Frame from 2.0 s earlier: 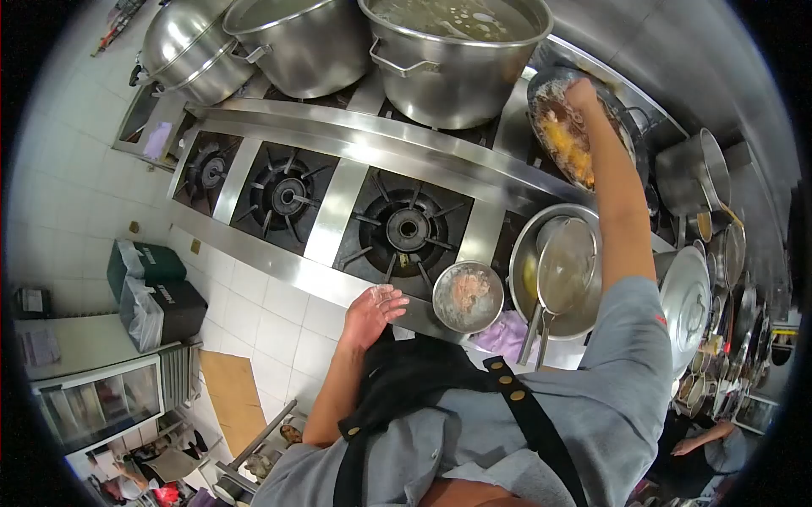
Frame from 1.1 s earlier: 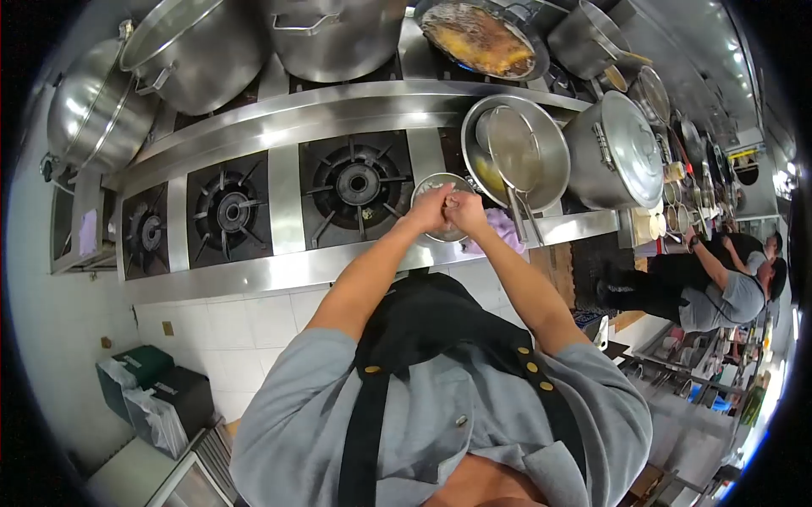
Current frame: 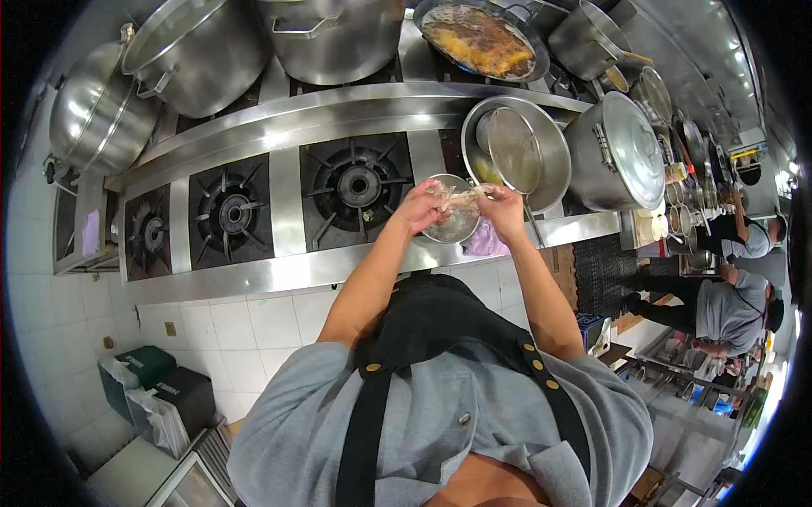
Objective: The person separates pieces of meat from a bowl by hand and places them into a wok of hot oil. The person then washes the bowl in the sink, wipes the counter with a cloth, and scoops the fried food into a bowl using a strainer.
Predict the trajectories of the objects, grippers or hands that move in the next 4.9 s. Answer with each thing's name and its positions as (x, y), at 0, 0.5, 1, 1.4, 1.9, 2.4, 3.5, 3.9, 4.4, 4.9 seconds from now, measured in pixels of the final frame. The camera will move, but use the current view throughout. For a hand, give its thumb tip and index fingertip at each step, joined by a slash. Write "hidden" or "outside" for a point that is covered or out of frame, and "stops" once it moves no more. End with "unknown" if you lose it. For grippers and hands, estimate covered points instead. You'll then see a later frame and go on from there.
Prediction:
clump of floured raw meat: (458, 198) (464, 202) (443, 194) (436, 200) (415, 203) (464, 180) (476, 194) (450, 198) (420, 219) (396, 223)
floured meat piece: hidden hidden hidden hidden hidden hidden hidden (515, 145) (489, 46) hidden
left hand: (444, 195)/(444, 185) (452, 210)/(459, 210) (443, 198)/(449, 197) (428, 196)/(439, 190) (408, 199)/(414, 197) (460, 178)/(468, 174) (477, 193)/(483, 193) (451, 194)/(455, 193) (423, 216)/(426, 210) (397, 213)/(403, 215)
right hand: (477, 197)/(476, 190) (481, 200)/(482, 194) (457, 181)/(455, 174) (503, 29)/(499, 34) (475, 22)/(476, 18) (468, 189)/(465, 175) (503, 190)/(502, 188) (523, 136)/(524, 132) (482, 37)/(479, 41) (456, 177)/(458, 173)

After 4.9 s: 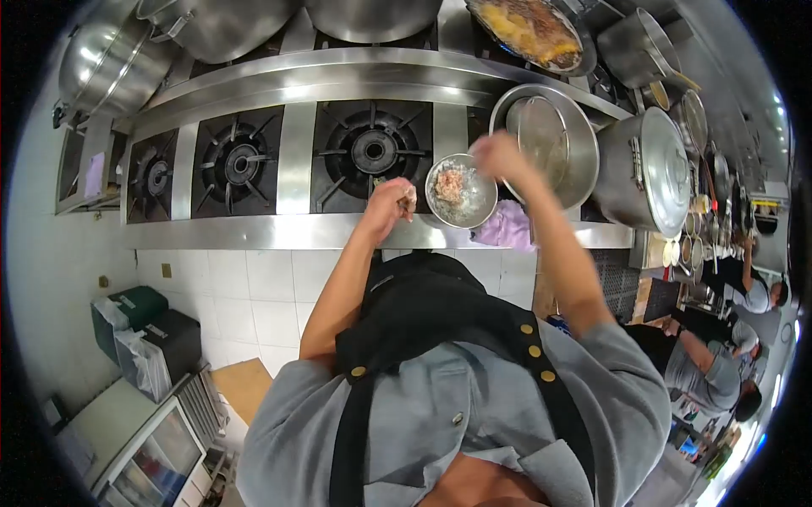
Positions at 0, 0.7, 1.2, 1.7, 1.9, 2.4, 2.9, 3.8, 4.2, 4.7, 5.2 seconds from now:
clump of floured raw meat: (407, 200) (478, 188) (477, 187) (480, 187) (481, 185) (464, 188) (466, 172) (481, 181) (488, 182) stops
floured meat piece: hidden hidden hidden hidden hidden (540, 175) (524, 35) hidden hidden hidden hidden
left hand: (410, 190)/(415, 193) (466, 188)/(462, 181) (474, 189)/(485, 180) (473, 189)/(481, 183) (479, 197)/(479, 198) (468, 192)/(472, 193) (459, 163)/(472, 160) (483, 182)/(488, 172) (475, 180)/(483, 172) (495, 189)/(497, 182) (492, 184)/(497, 174)
right hand: (479, 162)/(482, 158) (488, 194)/(493, 185) (480, 196)/(480, 176) (504, 180)/(505, 172) (489, 187)/(491, 188) (537, 168)/(530, 175) (525, 37)/(526, 36) (483, 197)/(486, 176) (509, 185)/(509, 171) (499, 188)/(497, 178) (499, 185)/(500, 179)

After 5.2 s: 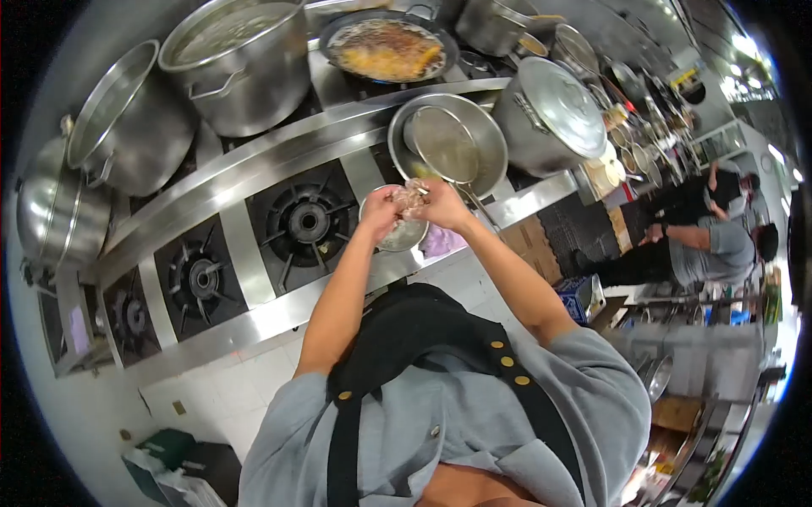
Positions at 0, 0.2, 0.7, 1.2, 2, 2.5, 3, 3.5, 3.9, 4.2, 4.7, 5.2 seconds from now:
clump of floured raw meat: (409, 198) (407, 199) (414, 200) (414, 205) (415, 197) (391, 197) (399, 197) (413, 195) (397, 195) (388, 194) (383, 224) (345, 254)
floured meat piece: hidden hidden hidden hidden hidden hidden hidden hidden (435, 189) (435, 190) (405, 61) hidden
left hand: (410, 199)/(410, 189) (409, 207)/(411, 197) (412, 204)/(412, 197) (412, 205)/(412, 199) (407, 207)/(412, 199) (399, 193)/(400, 186) (393, 190)/(401, 185) (413, 194)/(412, 189) (401, 191)/(399, 184) (390, 191)/(389, 184) (382, 222)/(385, 212) (336, 245)/(342, 238)
right hand: (413, 196)/(412, 191) (418, 200)/(415, 197) (421, 199)/(415, 187) (421, 213)/(411, 196) (432, 201)/(429, 193) (448, 182)/(434, 181) (425, 174)/(426, 168) (418, 201)/(415, 185) (443, 185)/(434, 175) (440, 181)/(434, 179) (395, 57)/(394, 60) (379, 61)/(369, 58)

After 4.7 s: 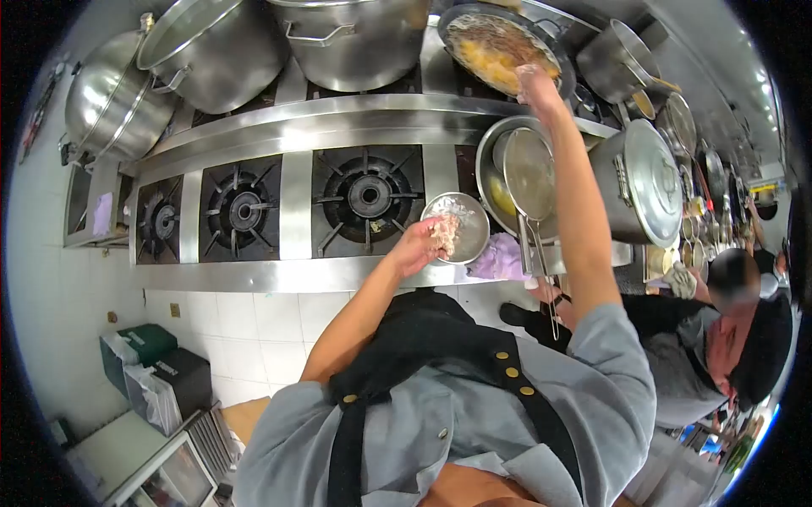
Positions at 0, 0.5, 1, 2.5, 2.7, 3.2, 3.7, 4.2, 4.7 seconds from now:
clump of floured raw meat: (444, 233) (398, 248) (459, 220) (468, 203) (463, 207) (464, 209) (444, 228) stops
floured meat piece: hidden hidden hidden hidden hidden hidden (517, 152) (499, 23) (481, 33)
left hand: (445, 236)/(451, 227) (392, 242)/(401, 236) (449, 230)/(452, 214) (459, 203)/(468, 200) (454, 206)/(465, 202) (453, 203)/(474, 206) (408, 197)/(432, 200) (378, 213)/(401, 211) (334, 242)/(357, 235)
right hand: (517, 72)/(516, 75) (499, 69)/(489, 61) (452, 224)/(454, 222) (464, 222)/(462, 208) (460, 219)/(459, 208) (479, 204)/(475, 203) (532, 139)/(528, 141) (498, 23)/(495, 15) (478, 30)/(479, 27)

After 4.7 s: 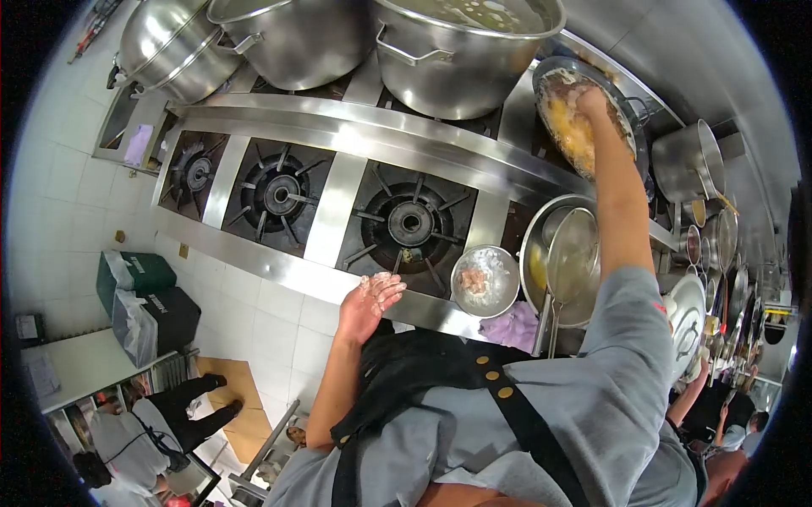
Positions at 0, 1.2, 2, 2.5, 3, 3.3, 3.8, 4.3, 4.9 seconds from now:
clump of floured raw meat: (473, 280) (496, 271) (514, 281) (512, 284) (527, 269) (511, 262) (486, 254) (477, 266) (456, 278)
floured meat piece: hidden hidden hidden hidden hidden hidden (534, 287) (622, 143) (582, 102)
left hand: (364, 276)/(389, 275) (507, 265)/(519, 273) (505, 294)/(510, 286) (502, 296)/(509, 285) (520, 287)/(526, 275) (509, 266)/(512, 256) (491, 243)/(499, 246) (485, 267)/(492, 257) (463, 281)/(466, 266)
right hand: (572, 93)/(574, 88) (495, 287)/(501, 283) (507, 302)/(512, 288) (524, 297)/(527, 285) (540, 279)/(542, 270) (521, 280)/(522, 267) (533, 283)/(534, 273) (626, 138)/(622, 133) (581, 96)/(583, 97)

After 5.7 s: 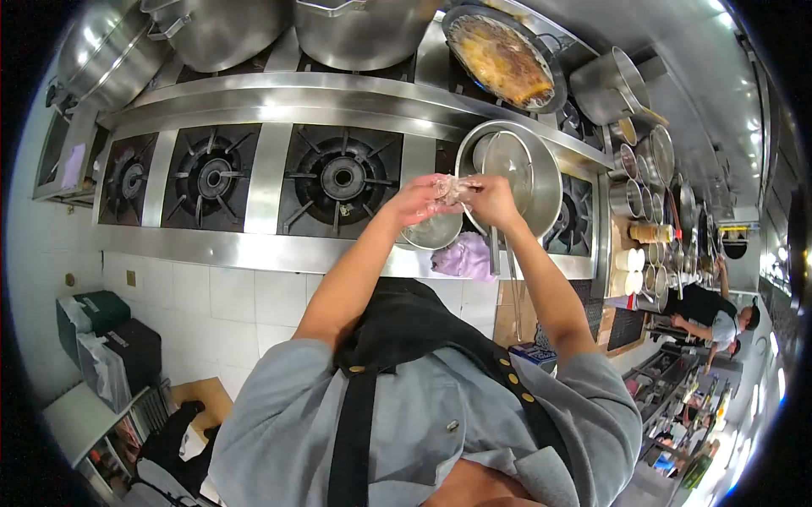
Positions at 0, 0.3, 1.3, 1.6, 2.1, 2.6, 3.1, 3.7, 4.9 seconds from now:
clump of floured raw meat: (450, 190) (437, 202) (421, 203) (417, 191) (465, 183) (463, 193) (451, 196) (456, 187) (464, 195)
floured meat piece: hidden (482, 196) (499, 42) hidden hidden hidden hidden hidden hidden
left hand: (446, 185)/(457, 178) (436, 196)/(444, 191) (417, 199)/(425, 192) (406, 181)/(419, 175) (457, 175)/(465, 175) (452, 190)/(457, 182) (452, 194)/(455, 194) (456, 184)/(463, 178) (454, 200)/(463, 194)
right hand: (464, 194)/(462, 184) (491, 180)/(485, 183) (499, 43)/(498, 40) (500, 27)/(499, 28) (470, 191)/(470, 181) (477, 200)/(476, 188) (492, 181)/(489, 174) (492, 179)/(488, 168) (484, 193)/(484, 180)

